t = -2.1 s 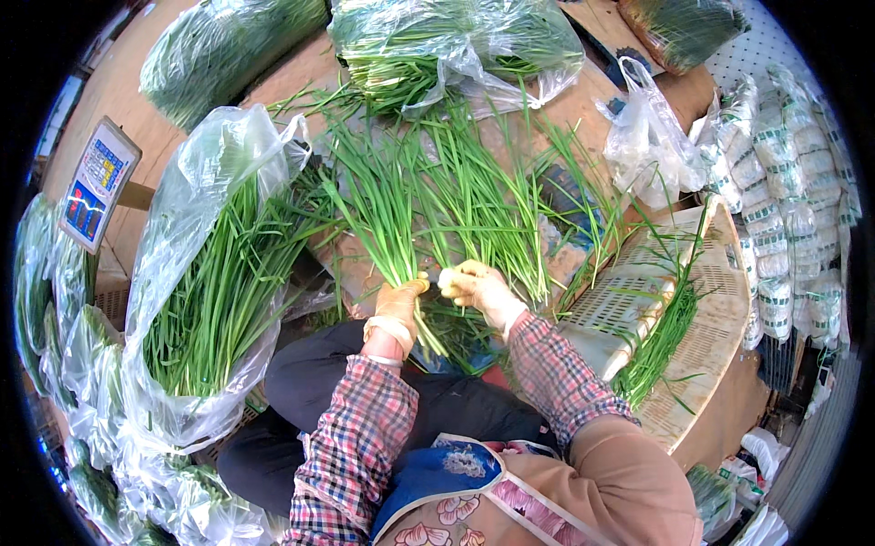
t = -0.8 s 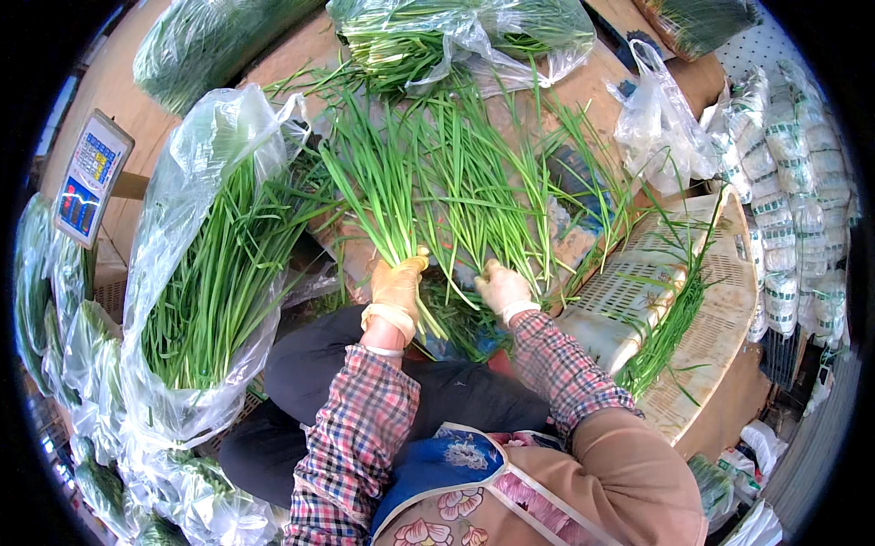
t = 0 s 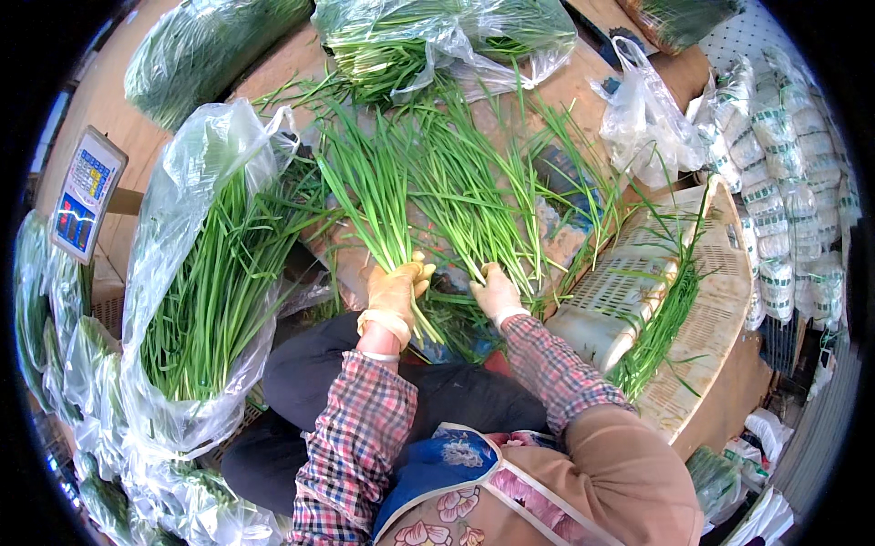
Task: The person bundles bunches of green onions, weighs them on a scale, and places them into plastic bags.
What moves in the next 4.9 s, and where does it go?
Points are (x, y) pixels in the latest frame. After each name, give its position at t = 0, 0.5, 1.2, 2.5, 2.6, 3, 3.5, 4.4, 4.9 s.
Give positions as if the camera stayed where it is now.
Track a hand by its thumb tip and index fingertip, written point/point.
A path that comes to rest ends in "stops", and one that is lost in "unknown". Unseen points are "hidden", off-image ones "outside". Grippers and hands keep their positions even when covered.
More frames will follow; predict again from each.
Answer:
bunch of green onions: (379, 207) (381, 207) (398, 216) (381, 209) (376, 213) (413, 207) (376, 202) (381, 203) (388, 213)
left hand: (416, 262)/(414, 252) (416, 264)/(413, 255) (431, 268)/(432, 262) (405, 251)/(416, 245) (401, 253)/(413, 249) (441, 271)/(448, 268) (410, 248)/(416, 238) (413, 252)/(422, 249) (412, 267)/(420, 267)
right hand: (474, 283)/(485, 269) (475, 266)/(482, 260) (432, 261)/(436, 261) (535, 245)/(545, 243) (532, 236)/(536, 237) (444, 265)/(437, 267) (508, 278)/(523, 265) (535, 258)/(529, 253) (439, 329)/(428, 298)

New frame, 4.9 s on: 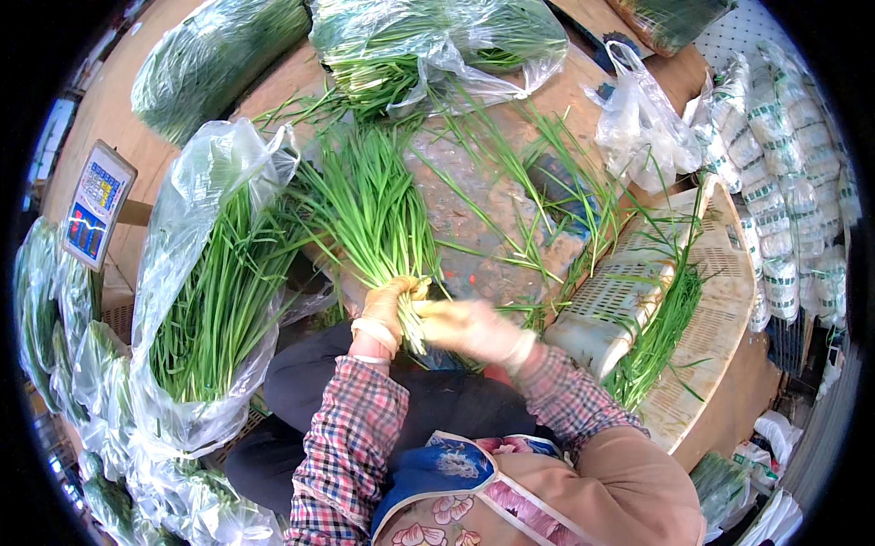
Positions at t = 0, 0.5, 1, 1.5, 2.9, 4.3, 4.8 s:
bunch of green onions: (383, 225) (376, 221) (361, 220) (364, 220) (399, 211) (441, 249) (441, 254)
left hand: (408, 277)/(416, 277) (406, 273)/(413, 272) (400, 269)/(405, 263) (398, 273)/(405, 255) (429, 294)/(436, 283) (426, 387)/(465, 335) (426, 394)/(468, 340)
right hand: (431, 336)/(421, 307) (418, 273)/(418, 273) (495, 278)/(492, 285) (440, 285)/(448, 280) (429, 310)/(439, 286) (508, 144)/(521, 123) (488, 157)/(471, 115)

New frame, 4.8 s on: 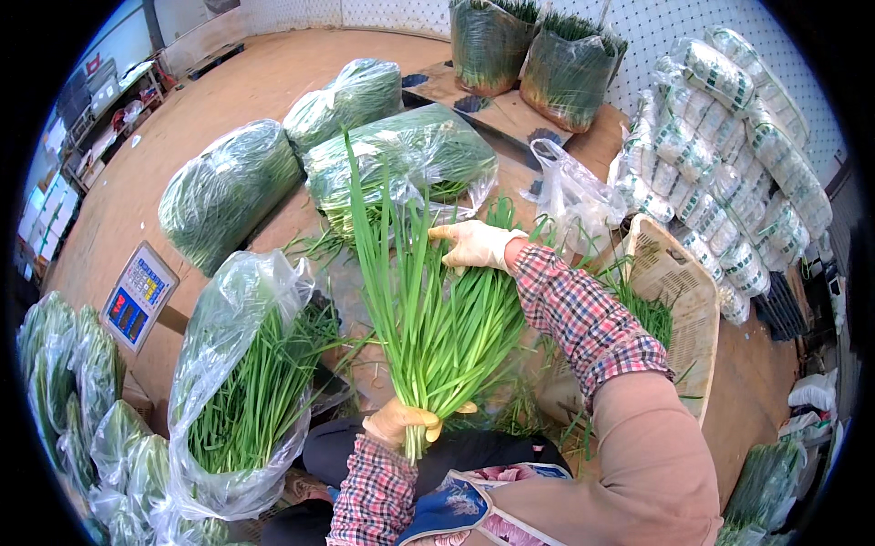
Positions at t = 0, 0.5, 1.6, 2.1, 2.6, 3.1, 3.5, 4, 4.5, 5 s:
bunch of green onions: (428, 325) (429, 323) (436, 336) (433, 321) (431, 329) (427, 325) (417, 311) (414, 313) (427, 314) (429, 321)
left hand: (435, 420)/(460, 385) (435, 417)/(459, 386) (441, 417)/(453, 402) (435, 408)/(453, 385) (432, 410)/(447, 390) (432, 406)/(448, 384) (424, 388)/(440, 361) (419, 396)/(435, 371) (426, 401)/(443, 379) (428, 406)/(447, 384)
right hand: (447, 261)/(432, 236) (465, 228)/(463, 223) (450, 271)/(446, 269) (501, 198)/(499, 189) (438, 263)/(431, 256) (443, 238)/(443, 235) (598, 178)/(592, 172) (503, 238)/(505, 220) (540, 225)/(540, 218) (531, 240)/(529, 204)

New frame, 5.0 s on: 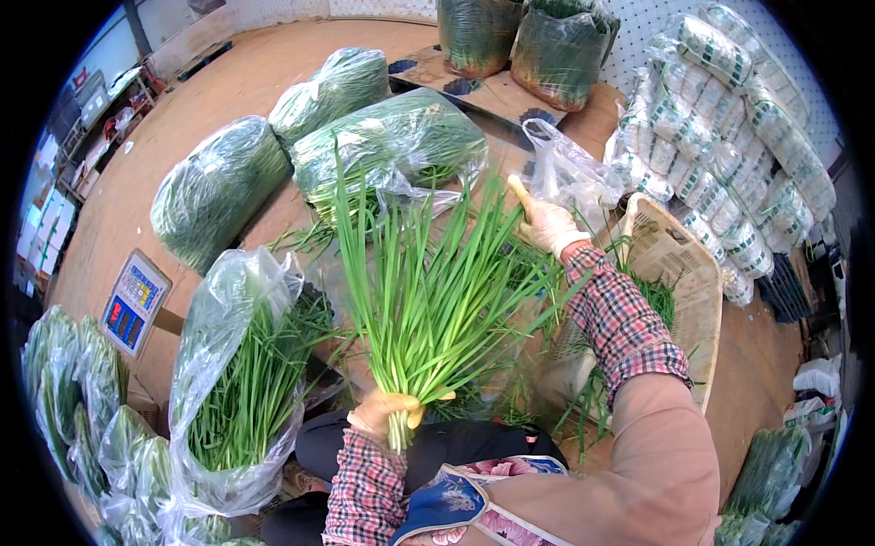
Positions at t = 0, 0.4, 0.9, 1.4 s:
left hand: (415, 399)/(436, 375) (413, 406)/(434, 383) (411, 419)/(432, 393) (411, 420)/(434, 389)
right hand: (521, 222)/(518, 185) (577, 200)/(583, 170) (549, 171)/(546, 165) (534, 165)/(531, 151)

